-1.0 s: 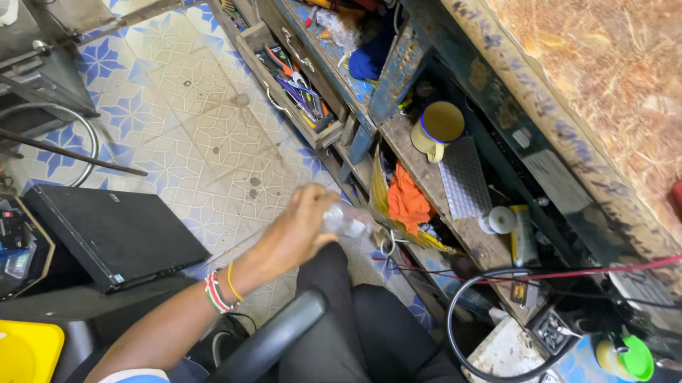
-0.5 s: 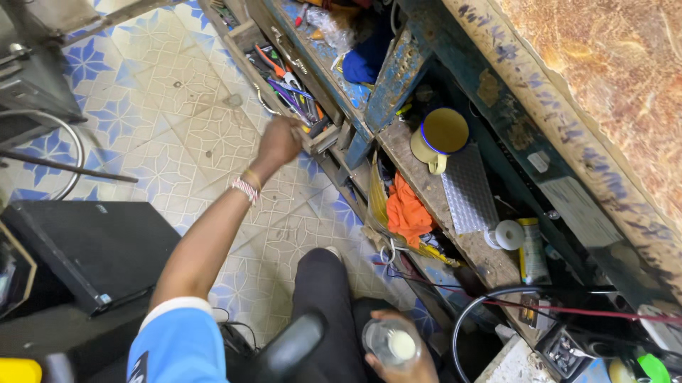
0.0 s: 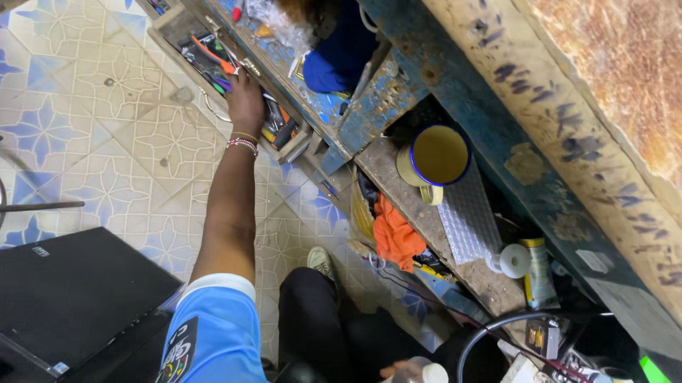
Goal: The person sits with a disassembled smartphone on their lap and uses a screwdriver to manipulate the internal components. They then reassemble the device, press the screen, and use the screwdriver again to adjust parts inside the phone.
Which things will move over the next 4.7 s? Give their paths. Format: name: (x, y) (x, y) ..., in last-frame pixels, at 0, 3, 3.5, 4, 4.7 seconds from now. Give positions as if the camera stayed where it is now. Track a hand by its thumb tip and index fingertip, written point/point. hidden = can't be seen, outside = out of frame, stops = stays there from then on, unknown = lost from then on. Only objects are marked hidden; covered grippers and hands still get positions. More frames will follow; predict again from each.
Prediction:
clear plastic bottle with white cap: (416, 373) outside stops

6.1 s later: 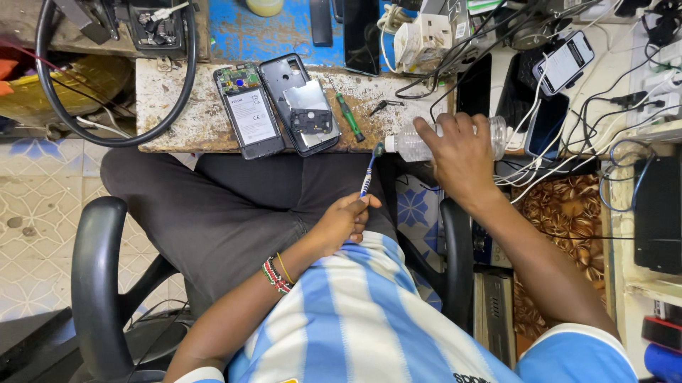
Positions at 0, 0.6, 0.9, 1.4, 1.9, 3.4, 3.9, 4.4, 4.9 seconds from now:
clear plastic bottle with white cap: (445, 139) (447, 139) (447, 139) (450, 138) (454, 136) (430, 111) stops
blue and white toothbrush: (367, 183) (365, 183) (365, 182) (365, 182) (365, 182) (360, 172) (348, 183) (327, 176) (364, 197)
opened smartphone with exposed battery and circuit board: (248, 111) (248, 111) (248, 111) (248, 111) (248, 111) (248, 111) (248, 112) (242, 115) (319, 173)
left hand: (367, 205)/(379, 209) (366, 204)/(378, 209) (366, 205)/(379, 208) (366, 205)/(379, 208) (365, 206)/(379, 209) (371, 208)/(377, 223) (247, 146)/(271, 165) (247, 162)/(269, 178) (316, 198)/(320, 196)
right hand: (436, 155)/(420, 129) (441, 147)/(421, 129) (441, 151)/(421, 132) (444, 146)/(424, 129) (447, 142)/(427, 127) (363, 185)/(348, 200) (342, 199)/(339, 206) (319, 185)/(309, 193) (344, 209)/(336, 210)

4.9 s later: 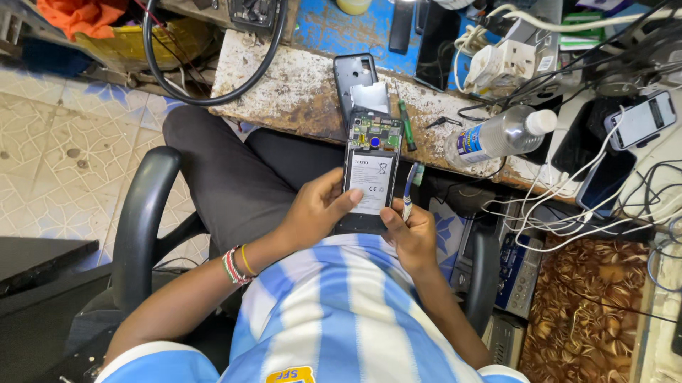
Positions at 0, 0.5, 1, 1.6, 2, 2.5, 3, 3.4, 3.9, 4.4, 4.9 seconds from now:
blue and white toothbrush: (407, 206) (394, 235) (427, 202) (414, 197) (412, 195) (422, 198) (418, 195) (430, 194) (425, 196) (412, 197) (432, 190)
opened smartphone with exposed battery and circuit board: (370, 172) (361, 202) (364, 205) (359, 207) (356, 204) (355, 205) (352, 202) stops
left hand: (366, 195)/(369, 194) (389, 183)/(383, 196) (387, 196)/(387, 199) (384, 196)/(385, 192) (380, 194)/(381, 187) (375, 195)/(382, 187) (367, 194)/(375, 185) (381, 186)/(380, 190) (378, 191)/(378, 191) (368, 196)/(373, 189) (379, 189)/(378, 186)
right hand: (385, 213)/(376, 212) (375, 244)/(372, 248) (435, 215)/(424, 198) (419, 209)/(415, 191) (418, 207)/(413, 191) (432, 210)/(422, 193) (425, 206)/(418, 195) (438, 206)/(432, 194) (434, 206)/(430, 194) (418, 207)/(417, 198) (438, 203)/(435, 191)

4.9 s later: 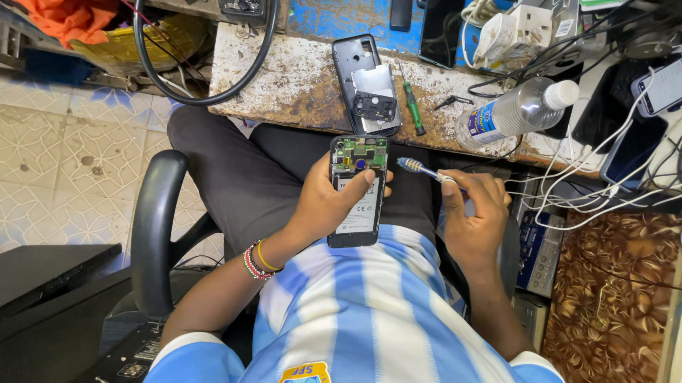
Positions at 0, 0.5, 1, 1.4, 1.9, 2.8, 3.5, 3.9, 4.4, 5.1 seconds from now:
blue and white toothbrush: (440, 177) (408, 167) (361, 132) (352, 113) (307, 110) (306, 101) (309, 125) (293, 134) (320, 107) (318, 107)
opened smartphone with exposed battery and circuit board: (357, 191) (354, 184) (319, 153) (273, 130) (269, 129) (260, 124) (282, 152) (281, 138) (246, 122) (268, 131)
left hand: (383, 181)/(383, 178) (378, 169)/(377, 165) (331, 138)/(333, 125) (295, 124)/(300, 108) (271, 118)/(274, 93) (262, 108)/(265, 96) (294, 141)/(310, 127) (287, 121)/(289, 112) (266, 103)/(273, 109) (274, 116)/(278, 98)
right hand: (447, 190)/(444, 177) (413, 179)/(415, 170) (372, 148)/(374, 139) (371, 133)/(370, 127) (333, 129)/(331, 118) (334, 119)/(333, 107) (309, 144)/(312, 135) (300, 147)/(300, 130) (342, 115)/(347, 114) (336, 117)/(346, 122)

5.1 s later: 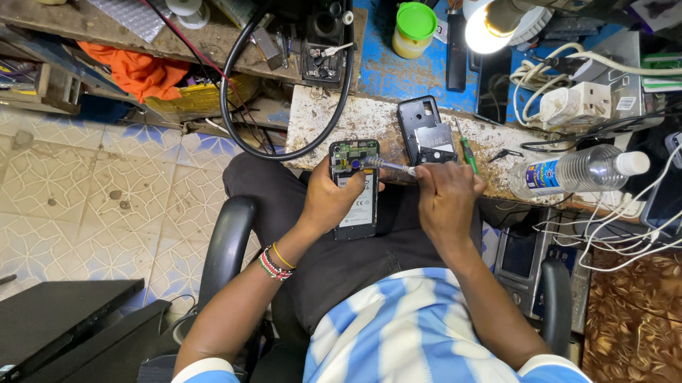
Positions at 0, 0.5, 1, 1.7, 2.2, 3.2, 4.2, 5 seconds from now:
blue and white toothbrush: (408, 170) (416, 172) (404, 180) (392, 145) (359, 106) stops
opened smartphone with exposed battery and circuit board: (355, 190) (356, 191) (355, 189) (343, 182) (362, 192) (363, 196) (347, 187) (366, 174)
left hand: (363, 177)/(365, 160) (372, 185)/(372, 164) (365, 177)/(368, 160) (360, 167)/(359, 163) (364, 184)/(372, 163) (364, 188)/(375, 163) (366, 173)/(366, 164) (346, 165)/(357, 138)
right hand: (417, 176)/(421, 179) (425, 179)/(426, 180) (412, 186)/(412, 187) (383, 179)/(403, 139) (380, 186)/(372, 181) (383, 187)/(378, 189) (343, 220)/(345, 229) (374, 199)/(356, 205)

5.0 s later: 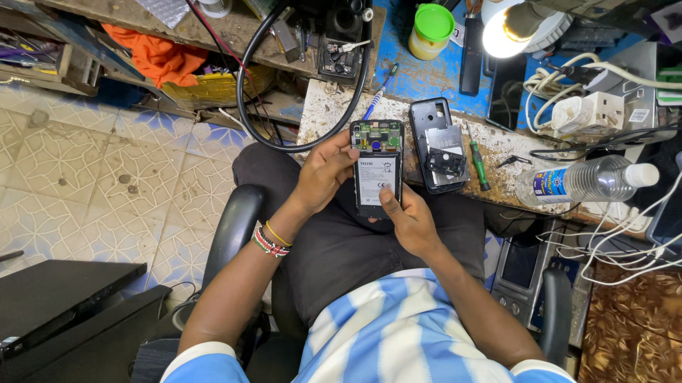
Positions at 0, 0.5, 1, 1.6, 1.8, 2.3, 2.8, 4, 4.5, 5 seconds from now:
opened smartphone with exposed battery and circuit board: (377, 169) (376, 171) (373, 172) (374, 172) (371, 172) (379, 170) (363, 188) stops
left hand: (357, 159)/(370, 134) (359, 158)/(368, 135) (356, 158)/(363, 141) (361, 158)/(367, 138) (361, 157)/(367, 139) (354, 153)/(365, 136) (363, 160)/(357, 162) (376, 168)/(362, 164) stops
right hand: (383, 193)/(366, 199) (373, 194)/(370, 215) (371, 196)/(369, 213) (374, 196)/(368, 215) (370, 191)/(370, 215) (395, 186)/(385, 190) (385, 186)/(382, 193) (380, 188)/(379, 182) stops

